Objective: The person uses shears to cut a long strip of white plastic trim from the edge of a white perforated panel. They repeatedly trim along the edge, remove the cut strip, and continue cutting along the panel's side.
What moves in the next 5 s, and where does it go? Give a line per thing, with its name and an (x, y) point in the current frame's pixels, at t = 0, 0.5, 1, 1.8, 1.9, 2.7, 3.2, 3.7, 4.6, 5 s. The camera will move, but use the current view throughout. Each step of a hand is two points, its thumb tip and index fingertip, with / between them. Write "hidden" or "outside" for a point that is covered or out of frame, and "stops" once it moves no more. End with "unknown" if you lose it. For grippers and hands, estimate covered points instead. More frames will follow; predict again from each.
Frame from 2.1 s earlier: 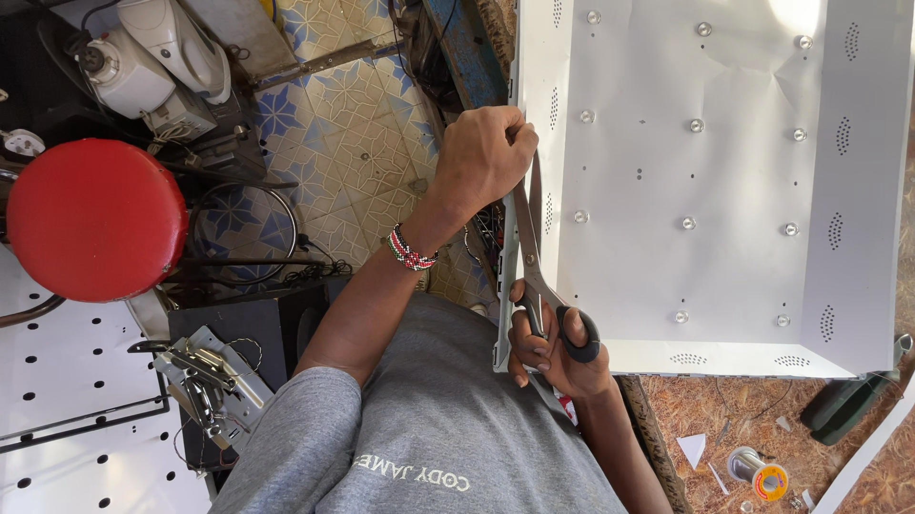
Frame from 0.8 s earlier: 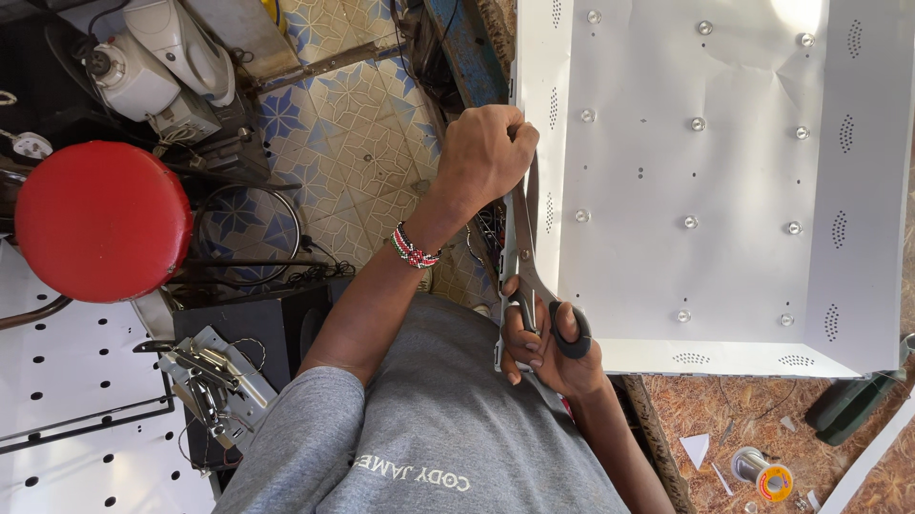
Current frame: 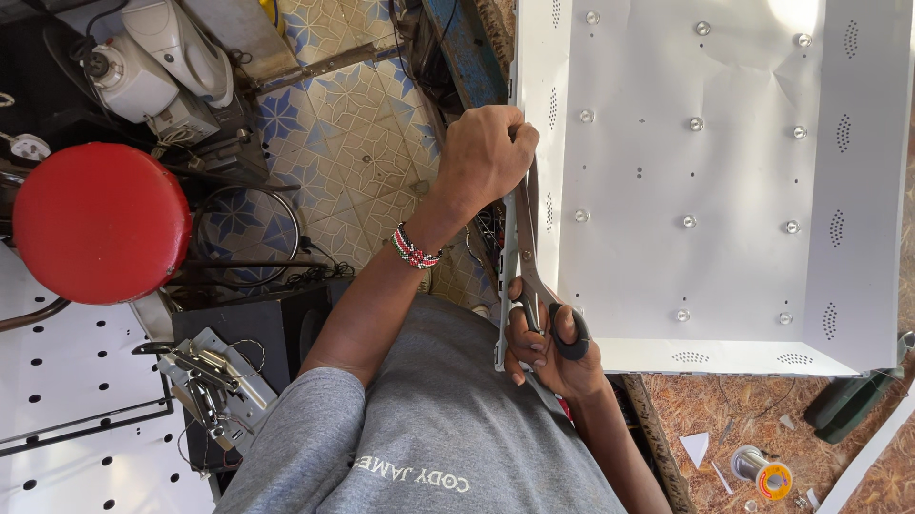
thin white plastic trim strip: (509, 240) (509, 238) (510, 239) (509, 238) (509, 238) (509, 237) (509, 226) (472, 183) (468, 191) (472, 182)
left hand: (522, 127)/(515, 152) (519, 125)/(514, 148) (524, 127)/(515, 149) (525, 125)/(521, 146) (526, 125)/(521, 146) (523, 127)/(513, 148) (541, 98)/(502, 107) (518, 85)/(497, 109) stops
right hand: (569, 308)/(507, 288) (563, 311)/(507, 289) (574, 308)/(504, 288) (571, 311)/(509, 291) (571, 313)/(510, 291) (571, 306)/(509, 286) (561, 311)/(510, 292) (550, 294)/(498, 278) (545, 298)/(502, 280) (556, 294)/(504, 275)

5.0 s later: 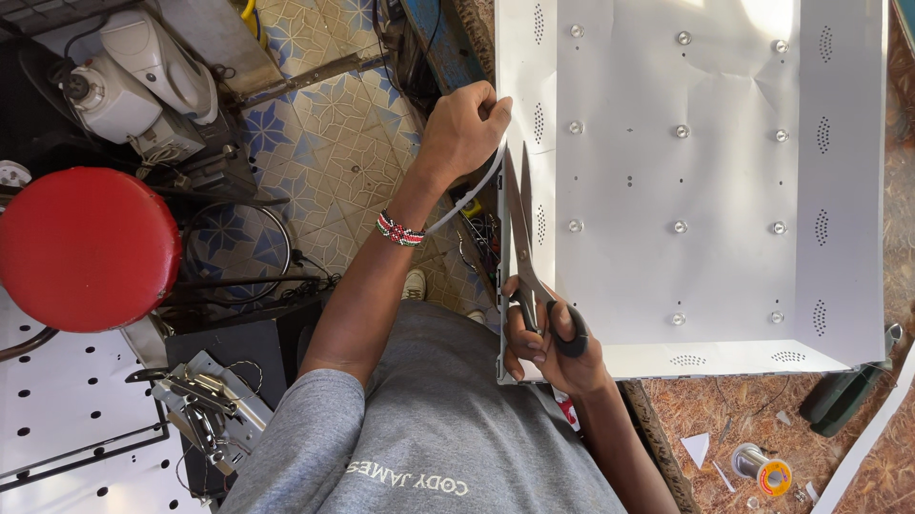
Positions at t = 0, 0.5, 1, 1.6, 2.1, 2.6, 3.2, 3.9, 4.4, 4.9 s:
black-handled metal shears: (525, 267) (577, 282) (565, 286) (527, 271) (520, 267) (506, 244) (511, 234) (526, 225) stops
thin white plastic trim strip: (466, 198) (470, 215) (471, 218) (457, 217) (476, 181) (469, 171) (464, 174) (475, 169) (473, 187) (469, 202)
left hand: (508, 101)/(485, 125) (511, 143)/(490, 157) (511, 143)/(479, 167) (497, 140)/(487, 156) (502, 115)/(484, 136) (508, 102)/(485, 122) (512, 98)/(500, 120) (532, 93)/(517, 123) (529, 96)/(512, 124) (516, 93)/(503, 126)
right hand: (557, 311)/(503, 292) (617, 333)/(547, 303) (581, 349)/(530, 310) (524, 334)/(496, 284) (554, 319)/(493, 297) (547, 281)/(482, 278) (560, 267)/(491, 265) (591, 262)/(502, 256) (583, 268)/(506, 264) (566, 262)/(504, 259)

